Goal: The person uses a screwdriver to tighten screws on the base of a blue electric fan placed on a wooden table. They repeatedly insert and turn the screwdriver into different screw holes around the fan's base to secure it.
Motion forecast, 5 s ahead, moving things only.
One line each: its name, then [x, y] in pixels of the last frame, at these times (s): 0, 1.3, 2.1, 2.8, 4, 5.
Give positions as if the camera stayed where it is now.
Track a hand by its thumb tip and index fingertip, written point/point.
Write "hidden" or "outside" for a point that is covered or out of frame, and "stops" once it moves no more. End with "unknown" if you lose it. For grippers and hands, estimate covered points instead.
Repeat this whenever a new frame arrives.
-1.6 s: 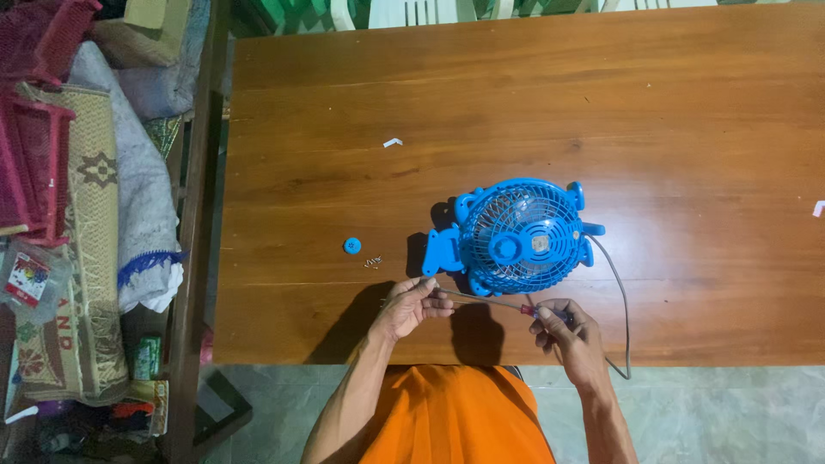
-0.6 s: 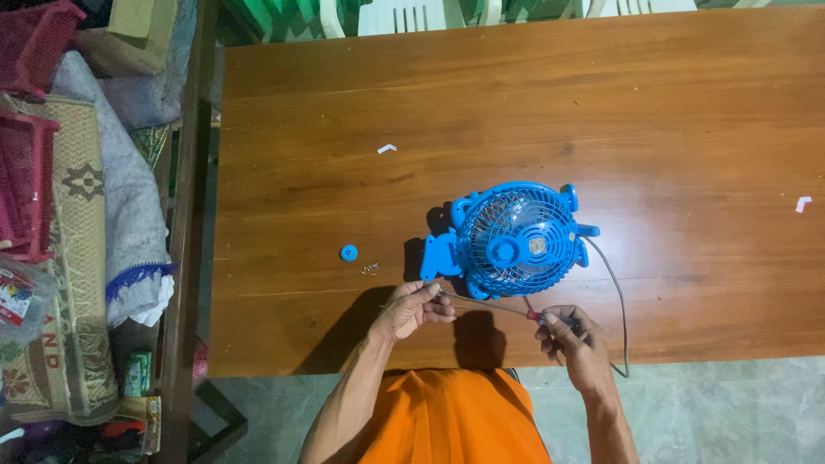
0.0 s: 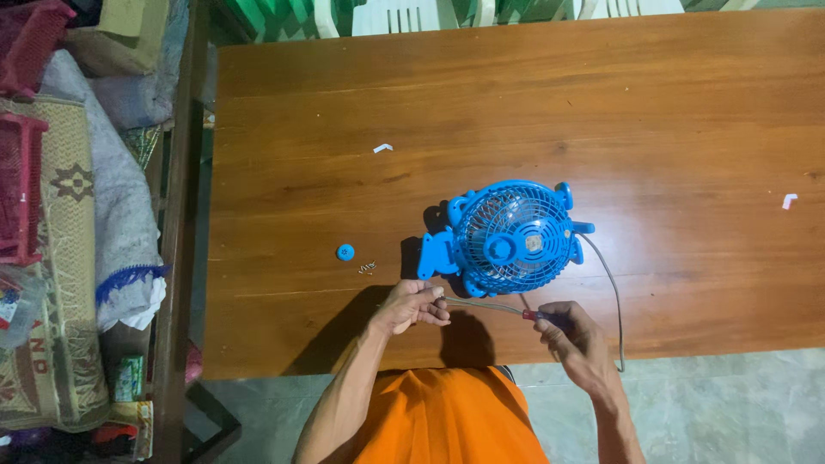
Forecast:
screwdriver with red and dark handle: [516, 312] [532, 313] [514, 301] [496, 302] [510, 301] [514, 295]
left hand: [438, 289]/[440, 295] [483, 283]/[483, 285] [452, 286]/[439, 277] [442, 263]/[440, 260] [444, 266]/[447, 263] [448, 267]/[451, 267]
right hand: [540, 323]/[538, 315] [545, 328]/[553, 316] [522, 315]/[523, 303] [509, 322]/[499, 308] [510, 300]/[539, 307] [518, 296]/[550, 305]

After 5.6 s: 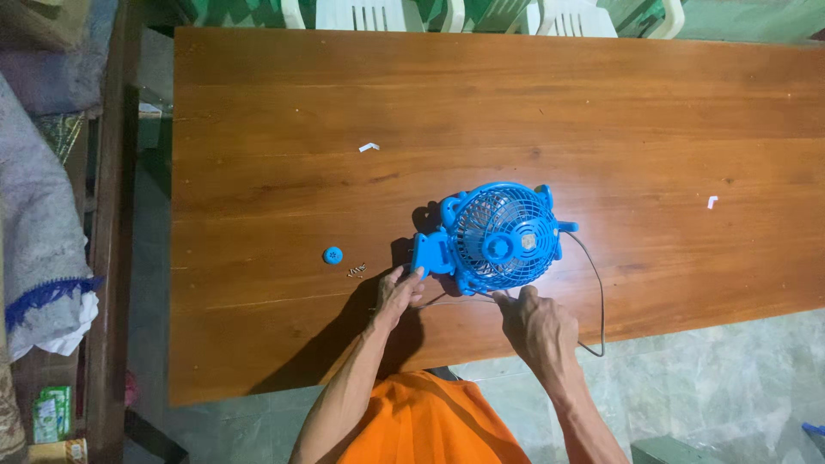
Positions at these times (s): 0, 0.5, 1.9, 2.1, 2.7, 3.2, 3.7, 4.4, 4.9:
blue electric fan: [496, 238] [498, 241] [512, 236] [520, 235] [527, 232] stops
screwdriver with red and dark handle: [495, 298] [496, 297] [543, 306] [553, 307] [564, 303] [561, 301] stops
left hand: [421, 271]/[420, 269] [421, 271]/[420, 269] [446, 300]/[437, 300] [453, 298]/[437, 292] [457, 296]/[446, 296] stops
right hand: [499, 298]/[528, 309] [500, 300]/[521, 300] [551, 307]/[560, 304] [562, 307]/[574, 317] [573, 301]/[585, 305] [570, 300]/[582, 307] stops

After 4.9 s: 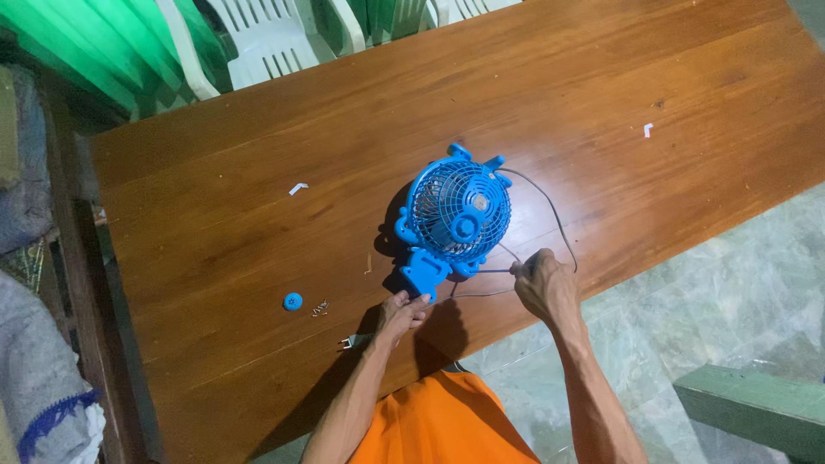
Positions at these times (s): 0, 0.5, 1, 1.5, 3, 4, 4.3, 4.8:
screwdriver with red and dark handle: [509, 271] [507, 271] [506, 270] [484, 270] [480, 282] [485, 283] [490, 278] [502, 271]
small metal screw: hidden hidden hidden hidden [401, 282] [411, 295] [416, 292] hidden
left hand: [428, 297]/[423, 300] [426, 298]/[422, 298] [425, 298]/[414, 297] [331, 315]/[326, 313] [391, 288]/[395, 285] [403, 294]/[408, 299] [409, 290]/[414, 295] [409, 273]/[420, 276]
right hand: [516, 264]/[533, 269] [513, 267]/[530, 267] [512, 264]/[526, 266] [507, 263]/[504, 267] [505, 277]/[502, 278] [510, 281]/[506, 278] [513, 275]/[509, 270] [525, 268]/[523, 264]

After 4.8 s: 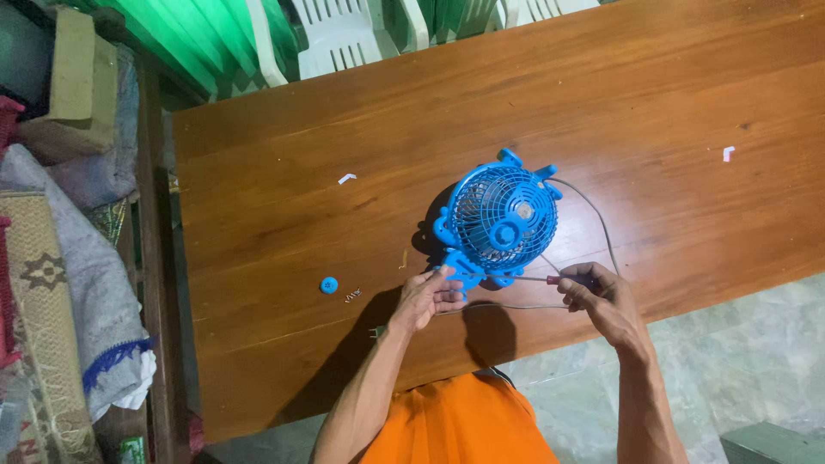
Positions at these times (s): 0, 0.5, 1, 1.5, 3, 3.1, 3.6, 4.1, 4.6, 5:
screwdriver with red and dark handle: [539, 280] [529, 267] [519, 263] [502, 260] stops
left hand: [443, 269]/[454, 273] [438, 277]/[417, 269] [453, 284]/[447, 280] [453, 282]/[447, 277] [457, 283]/[450, 278] stops
right hand: [563, 280]/[562, 276] [548, 269]/[552, 267] [534, 265]/[541, 259] [504, 262]/[506, 255] [494, 259]/[522, 260] [495, 258]/[522, 259] [502, 260]/[529, 267] [500, 263]/[514, 245] [501, 260]/[522, 257] [500, 258]/[523, 265]

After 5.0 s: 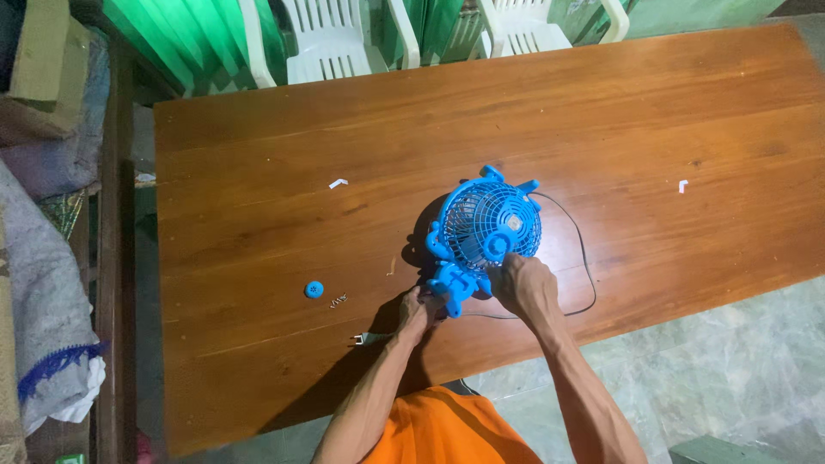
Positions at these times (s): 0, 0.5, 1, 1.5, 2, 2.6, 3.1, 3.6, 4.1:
screwdriver with red and dark handle: [490, 269] [488, 268] [490, 269] [492, 271] [491, 270] [495, 272] [506, 276] [444, 307] [427, 323]
left hand: [446, 296]/[434, 290] [445, 296]/[433, 285] [449, 292]/[435, 291] [449, 296]/[439, 291] [443, 295]/[436, 287] [430, 287]/[426, 280] [338, 296]/[339, 294] [333, 309]/[329, 304] [337, 311]/[338, 306]
right hand: [491, 269]/[510, 278] [487, 266]/[509, 275] [492, 271]/[502, 272] [493, 271]/[503, 271] [492, 274]/[500, 269] [493, 272]/[501, 275] [533, 282]/[534, 280] [470, 324]/[459, 320] [451, 341]/[440, 334]

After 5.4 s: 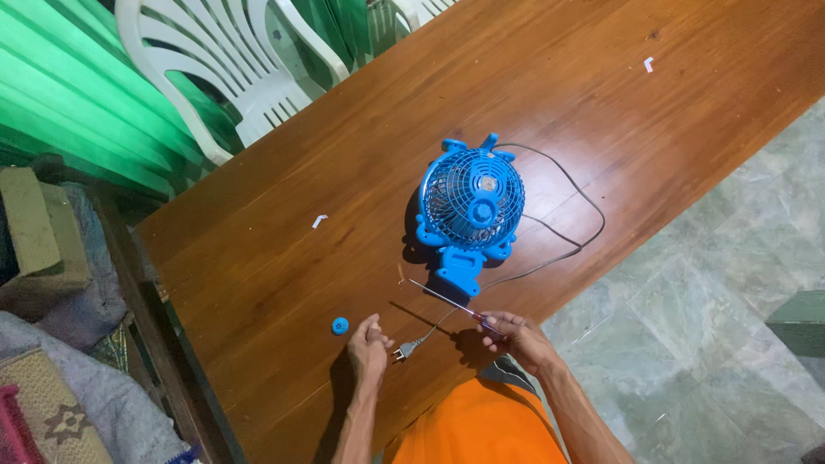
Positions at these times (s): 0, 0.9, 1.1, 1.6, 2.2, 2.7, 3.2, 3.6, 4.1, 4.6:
screwdriver with red and dark handle: [465, 309] [503, 302] [503, 301] [506, 303] [507, 300] [503, 294] [508, 276] [500, 265] [491, 264] [469, 264]
left hand: [374, 326]/[377, 317] [419, 289]/[420, 285] [421, 291]/[422, 287] [424, 292]/[424, 288] [426, 295]/[425, 291] [423, 296]/[423, 293] [432, 289]/[433, 287] [425, 285]/[430, 283] [449, 290]/[424, 280] [450, 285]/[437, 279]
right hand: [491, 317]/[480, 317] [528, 310]/[521, 303] [529, 308]/[520, 301] [531, 309]/[520, 302] [533, 310]/[524, 299] [531, 306]/[517, 294] [533, 273]/[533, 266] [523, 260]/[523, 253] [509, 262]/[512, 252] [474, 270]/[471, 256]

